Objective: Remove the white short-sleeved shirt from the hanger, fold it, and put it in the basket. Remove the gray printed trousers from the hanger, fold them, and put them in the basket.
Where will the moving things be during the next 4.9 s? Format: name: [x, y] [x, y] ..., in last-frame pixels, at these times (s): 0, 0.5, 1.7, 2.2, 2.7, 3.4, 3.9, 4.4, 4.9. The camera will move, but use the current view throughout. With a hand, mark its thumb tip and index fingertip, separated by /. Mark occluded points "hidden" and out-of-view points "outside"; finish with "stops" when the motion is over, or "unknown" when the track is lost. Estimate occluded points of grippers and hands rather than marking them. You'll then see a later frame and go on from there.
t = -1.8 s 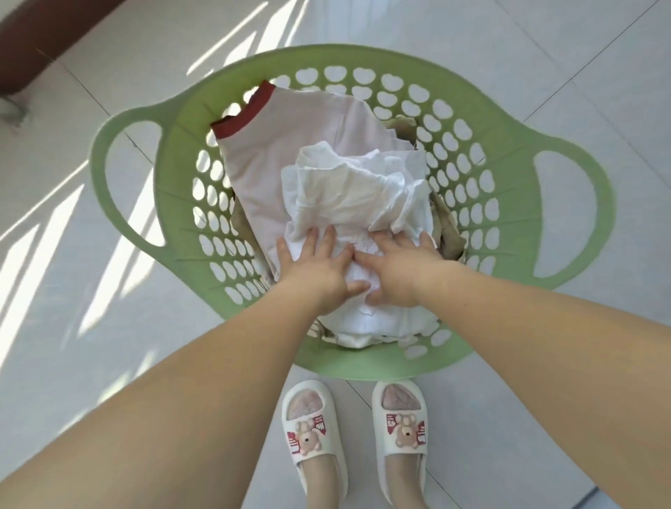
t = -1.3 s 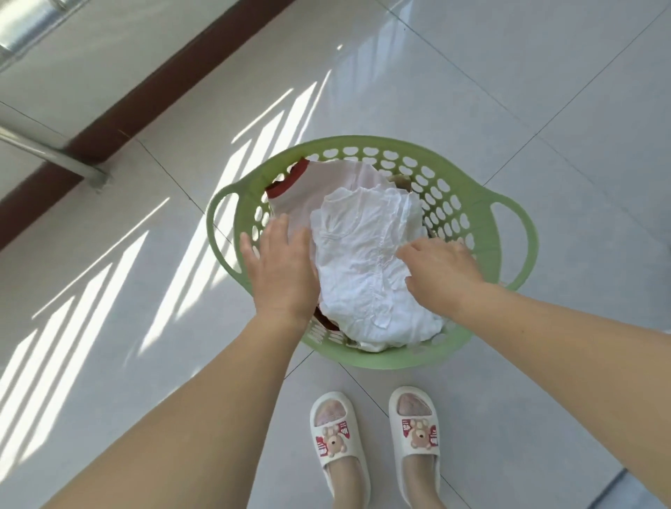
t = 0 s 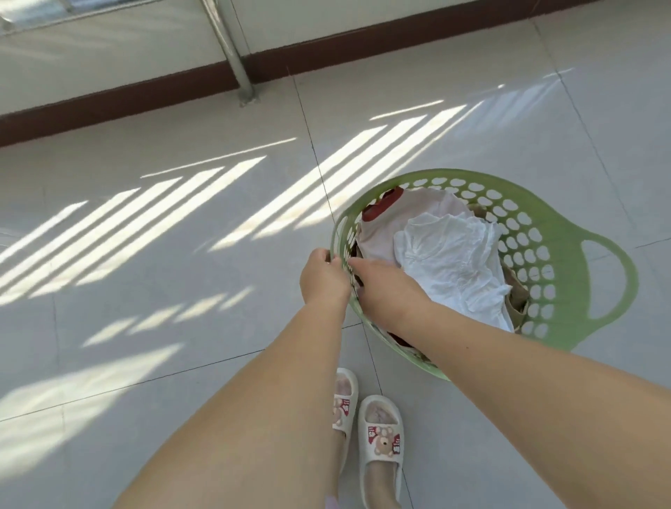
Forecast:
green plastic laundry basket: [467, 273] [376, 284] [131, 349] [111, 365] stops
left hand: [333, 258]/[342, 263] [234, 297]/[237, 299] outside outside unknown
right hand: [365, 288]/[348, 279] [250, 321]/[233, 305] [13, 418]/outside outside unknown

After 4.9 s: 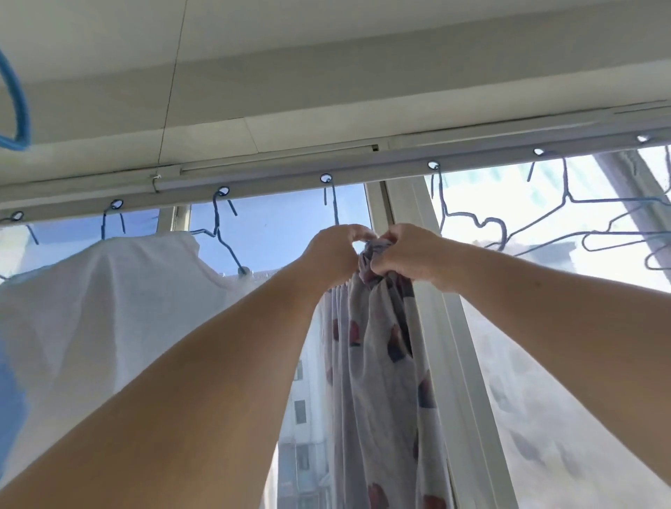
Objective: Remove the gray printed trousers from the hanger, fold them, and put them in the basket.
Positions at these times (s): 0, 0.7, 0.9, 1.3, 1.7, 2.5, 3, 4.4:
gray printed trousers: [386, 383] [406, 396] [400, 407] [412, 474] outside outside outside hidden
blue wire hanger: [341, 233] [403, 229] [404, 226] [335, 222] [335, 222] hidden hidden hidden
left hand: [345, 250]/[373, 230] [419, 222]/[416, 215] [416, 211]/[419, 192] [317, 320]/[324, 288] outside/[381, 500] outside outside unknown
right hand: [371, 271]/[370, 256] [428, 272]/[468, 273] [421, 292]/[448, 283] [407, 338]/[388, 328] [414, 502]/[383, 506] outside outside outside

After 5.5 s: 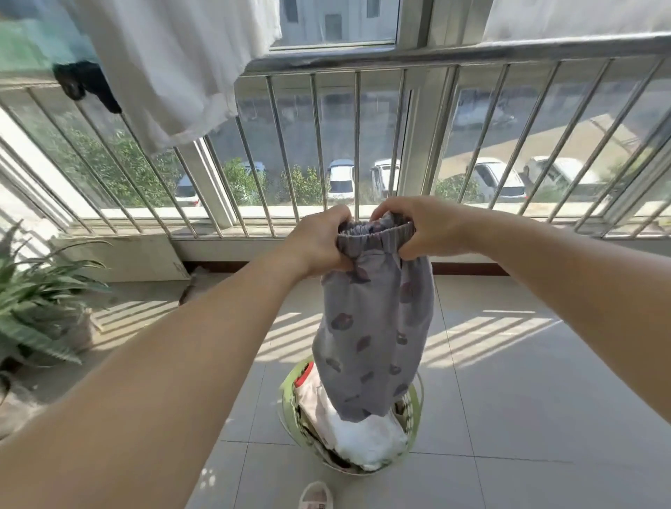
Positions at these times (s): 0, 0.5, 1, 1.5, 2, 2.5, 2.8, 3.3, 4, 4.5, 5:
gray printed trousers: [372, 320] [367, 331] [371, 382] [362, 427] [348, 344] [335, 376] [333, 407] [336, 343] [344, 419] [353, 398] [359, 397]
left hand: [354, 265]/[347, 232] [354, 291]/[344, 269] [359, 380]/[352, 356] [350, 440]/[344, 407] [341, 324]/[329, 300] [337, 354]/[323, 320] [335, 381]/[323, 348] [341, 296]/[322, 273] [341, 425]/[329, 394] [348, 375]/[343, 353] [355, 423]/[353, 384]
right hand: [397, 253]/[370, 224] [385, 285]/[364, 261] [391, 380]/[369, 348] [381, 427]/[362, 403] [365, 316]/[346, 292] [361, 345]/[341, 314] [360, 373]/[341, 343] [367, 291]/[348, 259] [365, 416]/[346, 386] [370, 367]/[362, 353] [364, 403]/[357, 376]

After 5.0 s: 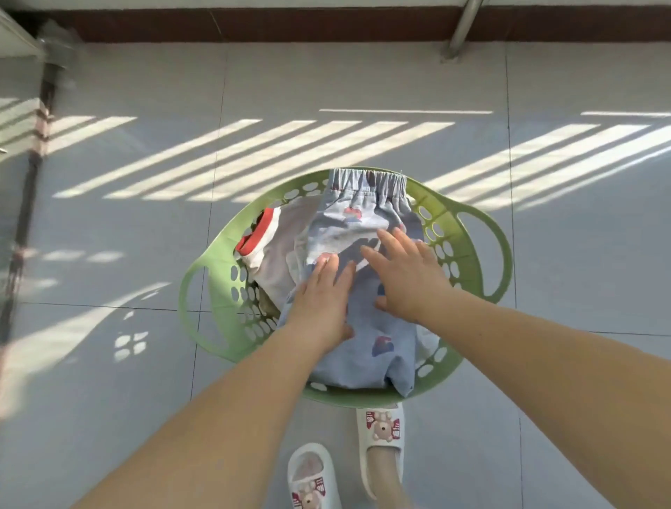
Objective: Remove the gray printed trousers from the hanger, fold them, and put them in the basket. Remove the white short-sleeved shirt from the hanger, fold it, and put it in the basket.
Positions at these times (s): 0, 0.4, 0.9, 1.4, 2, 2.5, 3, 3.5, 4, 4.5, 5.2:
gray printed trousers: [364, 283] [354, 288] [348, 284] [332, 385] stops
left hand: [354, 325]/[351, 255] [343, 349]/[356, 277] [347, 341]/[354, 274] [321, 269]/[338, 214] unknown
right hand: [373, 292]/[359, 240] [370, 314]/[349, 253] [367, 312]/[346, 254] [345, 257]/[323, 228] unknown

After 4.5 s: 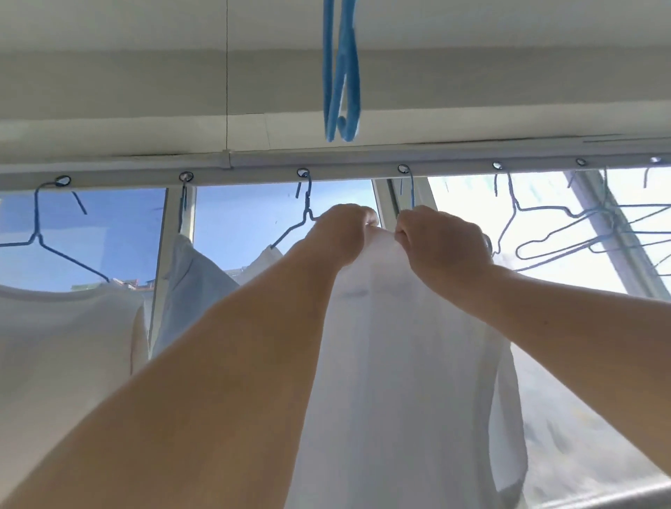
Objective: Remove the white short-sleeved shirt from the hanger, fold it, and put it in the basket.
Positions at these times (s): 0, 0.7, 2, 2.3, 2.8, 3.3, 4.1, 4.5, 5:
white short-sleeved shirt: [404, 378] [419, 407] [356, 397] [366, 397] [370, 501] outside hidden hidden hidden
blue wire hanger: [315, 225] [368, 239] [367, 244] [344, 203] [342, 270] hidden hidden hidden hidden
left hand: [357, 224]/[375, 220] [378, 224]/[365, 222] [302, 249]/[299, 243] [303, 242]/[315, 250] [292, 354]/[305, 358] outside outside unknown
right hand: [410, 221]/[402, 226] [446, 301]/[483, 312] [389, 305]/[385, 312] [398, 305]/[394, 315] [393, 368]/[390, 380] outside outside outside outside

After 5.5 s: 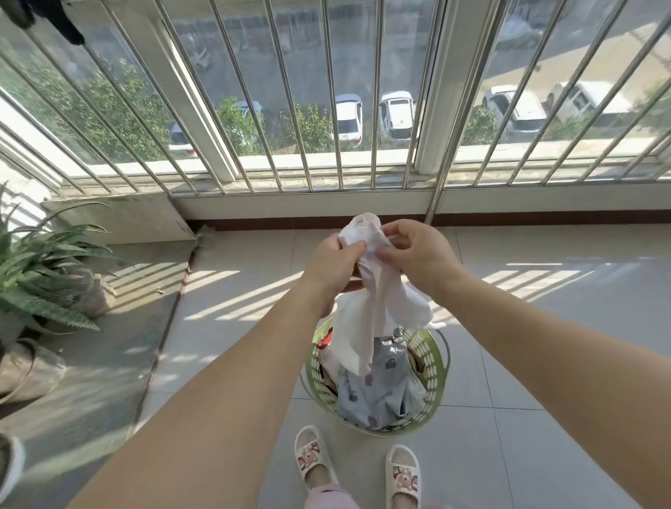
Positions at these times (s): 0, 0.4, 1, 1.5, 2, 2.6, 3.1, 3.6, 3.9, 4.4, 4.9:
white short-sleeved shirt: [372, 294] [376, 302] [382, 326] [380, 286] [386, 282] [370, 285] [394, 270] [391, 323] [379, 389] [372, 399] [378, 370]
left hand: [363, 243]/[365, 244] [354, 245]/[369, 241] [361, 262]/[379, 254] [347, 239]/[348, 229] [367, 202]/[365, 199] [367, 195]/[355, 192] [335, 234]/[333, 230] [347, 296]/[342, 296] [329, 384]/[329, 389] [336, 365]/[339, 370] [366, 317]/[373, 308]
right hand: [373, 244]/[372, 237] [367, 253]/[366, 237] [424, 278]/[417, 263] [439, 224]/[438, 224] [451, 235]/[429, 244] [414, 235]/[415, 243] [439, 209]/[427, 210] [436, 288]/[427, 286] [418, 380]/[406, 377] [414, 381]/[407, 382] [420, 330]/[413, 329]

